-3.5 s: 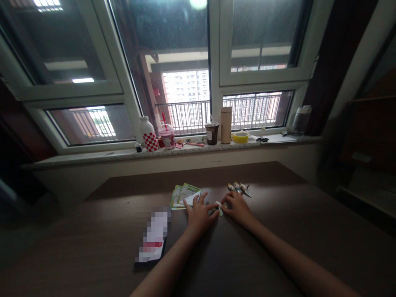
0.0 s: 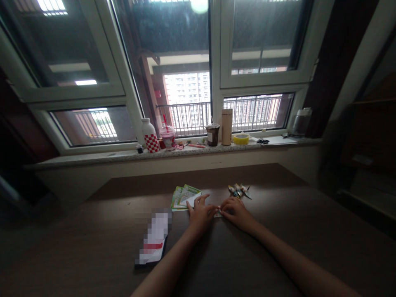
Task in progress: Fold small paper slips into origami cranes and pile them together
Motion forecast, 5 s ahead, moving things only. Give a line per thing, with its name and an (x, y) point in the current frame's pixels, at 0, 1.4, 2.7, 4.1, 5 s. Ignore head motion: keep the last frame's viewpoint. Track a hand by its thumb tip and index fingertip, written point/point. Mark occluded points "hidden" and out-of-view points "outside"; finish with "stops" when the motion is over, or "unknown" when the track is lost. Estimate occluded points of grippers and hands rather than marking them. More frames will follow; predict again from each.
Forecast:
right hand: (221, 212)/(221, 215) (222, 211)/(217, 207) (223, 212)/(218, 210) stops

